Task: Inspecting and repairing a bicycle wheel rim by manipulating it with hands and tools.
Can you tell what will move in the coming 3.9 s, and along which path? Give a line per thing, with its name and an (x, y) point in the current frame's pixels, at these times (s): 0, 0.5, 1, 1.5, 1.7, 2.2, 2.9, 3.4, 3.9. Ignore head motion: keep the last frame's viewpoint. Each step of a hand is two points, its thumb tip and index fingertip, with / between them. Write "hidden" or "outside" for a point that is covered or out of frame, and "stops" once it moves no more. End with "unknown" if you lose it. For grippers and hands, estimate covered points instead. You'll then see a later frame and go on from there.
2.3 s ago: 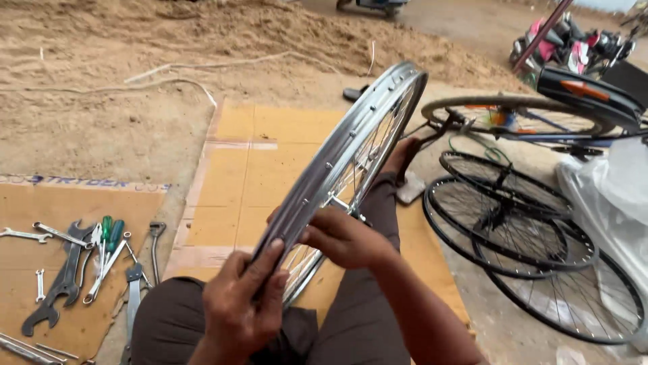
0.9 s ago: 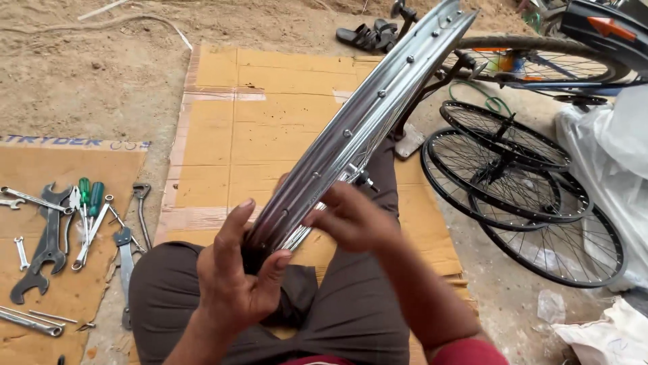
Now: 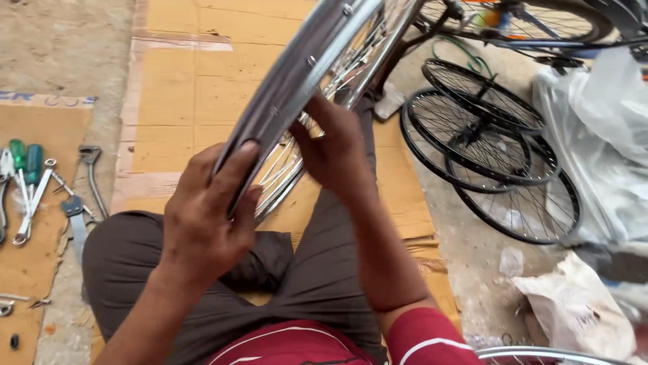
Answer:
silver spoked bicycle wheel: (319, 91) (317, 91) (346, 85) (348, 75) (331, 76) (339, 69) (362, 56) (343, 80) (312, 115)
small metal spoke key: (306, 121) (295, 132) (291, 166) (287, 165) (281, 163) hidden hidden hidden hidden
left hand: (259, 190)/(243, 144) (259, 188)/(249, 140) (257, 204)/(248, 155) (252, 199)/(244, 156) (265, 196)/(212, 136) (279, 195)/(217, 132) (267, 187)/(269, 137) (274, 197)/(256, 144) (269, 214)/(254, 170)
right hand: (287, 117)/(296, 92) (308, 131)/(304, 115) (286, 131)/(264, 123) (242, 170)/(248, 140) (251, 161)/(253, 134) (290, 149)/(306, 131) (357, 135)/(352, 121) (304, 151)/(299, 131) (352, 114)/(336, 90)

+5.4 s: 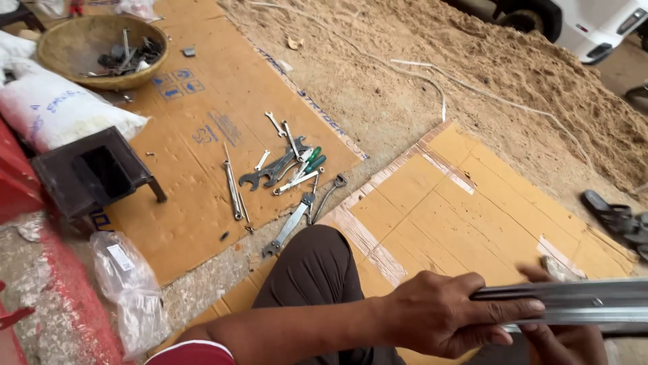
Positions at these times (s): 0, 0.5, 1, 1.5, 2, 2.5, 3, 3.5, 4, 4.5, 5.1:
silver spoked bicycle wheel: (577, 307) (598, 297) (602, 312) (620, 319) (630, 318) outside outside (643, 356) outside outside outside
left hand: (502, 342)/(525, 308) (530, 340)/(565, 303) (500, 330)/(537, 306) (491, 341)/(521, 307) (505, 336)/(534, 299) (530, 345)/(560, 308) outside/(558, 357) outside/(560, 350) outside outside/(550, 352) outside
right hand: (529, 306)/(531, 279) (525, 352)/(528, 331) unknown

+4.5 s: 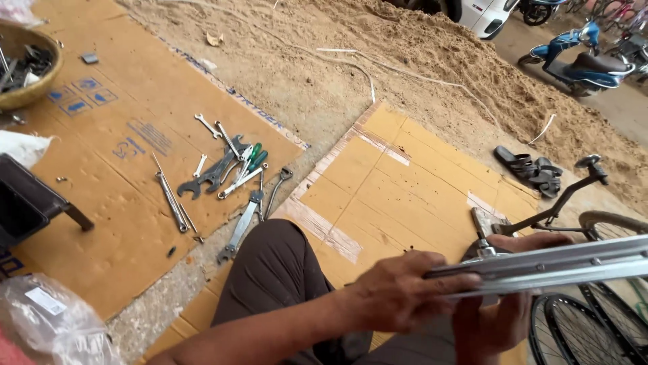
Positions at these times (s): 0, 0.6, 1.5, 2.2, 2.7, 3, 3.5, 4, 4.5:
silver spoked bicycle wheel: (552, 268) (573, 277) (557, 268) (562, 252) (555, 263) (548, 259) (559, 271) (574, 266) (593, 266)
left hand: (454, 311)/(474, 278) (483, 328)/(506, 291) (453, 308)/(474, 276) (462, 299)/(476, 265) (448, 304)/(461, 273) (439, 299)/(449, 270) (441, 306)/(452, 275) (471, 308)/(461, 240) (489, 305)/(481, 246)
right hand: (472, 272)/(508, 266) (476, 294)/(504, 273) (499, 273)/(482, 244) (484, 258)/(488, 243) (445, 262)/(446, 247) (445, 282)/(447, 253) (469, 282)/(470, 246) (496, 282)/(481, 255) (502, 265)/(520, 253)

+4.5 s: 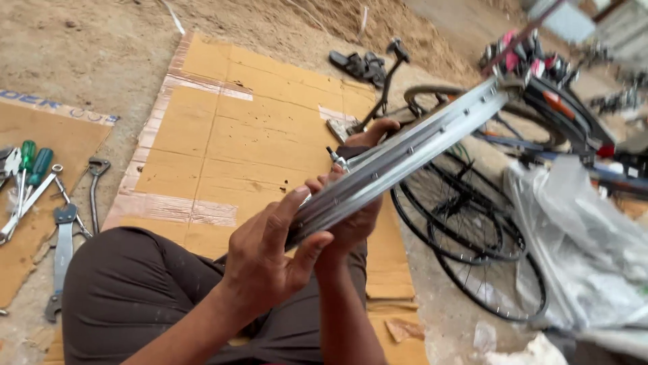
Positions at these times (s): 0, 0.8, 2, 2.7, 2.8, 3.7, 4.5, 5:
silver spoked bicycle wheel: (397, 162) (358, 168) (375, 151) (389, 155) (395, 158) (379, 155) (371, 140) (375, 150)
small metal spoke key: hidden hidden (313, 212) hidden hidden (322, 225) hidden hidden
left hand: (327, 239)/(299, 186) (300, 212)/(304, 185) (298, 235)/(264, 182) (315, 235)/(282, 182) (319, 237)/(284, 183) (309, 239)/(276, 185) (312, 225)/(270, 165) (296, 223)/(297, 186)
right hand: (336, 189)/(349, 170) (320, 188)/(326, 177) (316, 199)/(327, 187) (314, 226)/(303, 203) (304, 213)/(309, 200) (313, 234)/(302, 199) (319, 227)/(301, 196) (347, 195)/(362, 176)

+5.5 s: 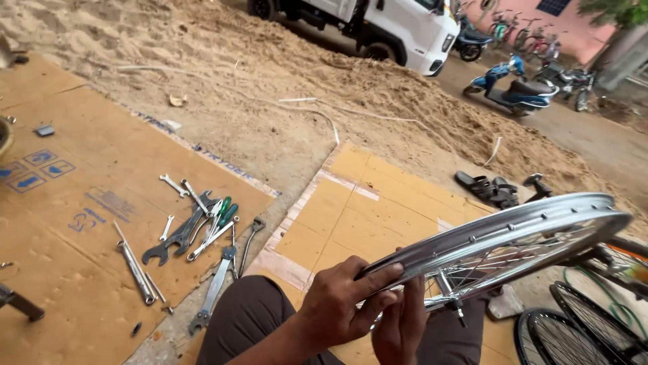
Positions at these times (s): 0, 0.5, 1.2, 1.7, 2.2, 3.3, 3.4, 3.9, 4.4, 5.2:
silver spoked bicycle wheel: (491, 259) (494, 260) (464, 240) (469, 256) (460, 252) (500, 247) (501, 247) (504, 232) (500, 241) (504, 251)
small metal spoke key: hidden hidden hidden hidden hidden (432, 266) (426, 266) (441, 265) (454, 265) hidden
left hand: (392, 296)/(397, 263) (391, 296)/(401, 268) (394, 270)/(397, 244) (391, 308)/(399, 283) (392, 303)/(398, 274) (428, 310)/(414, 256) (427, 308)/(413, 254) (406, 286)/(418, 253) (407, 282)/(427, 254) (405, 282)/(412, 254)
right hand: (401, 285)/(405, 257) (395, 286)/(395, 261) (409, 254)/(401, 242) (425, 265)/(412, 247) unknown

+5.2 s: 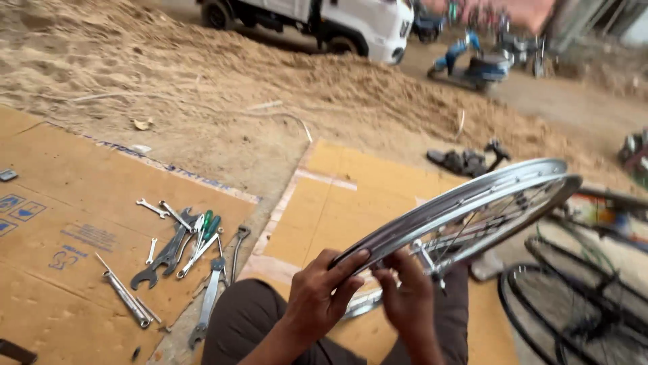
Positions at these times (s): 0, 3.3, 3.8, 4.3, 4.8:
silver spoked bicycle wheel: (451, 233) (419, 239) (458, 224) (446, 218) (431, 212)
right hand: (379, 268)/(379, 256) (363, 258)/(361, 251) (398, 237)/(411, 226) (382, 240)/(393, 238) (387, 243)/(394, 234)

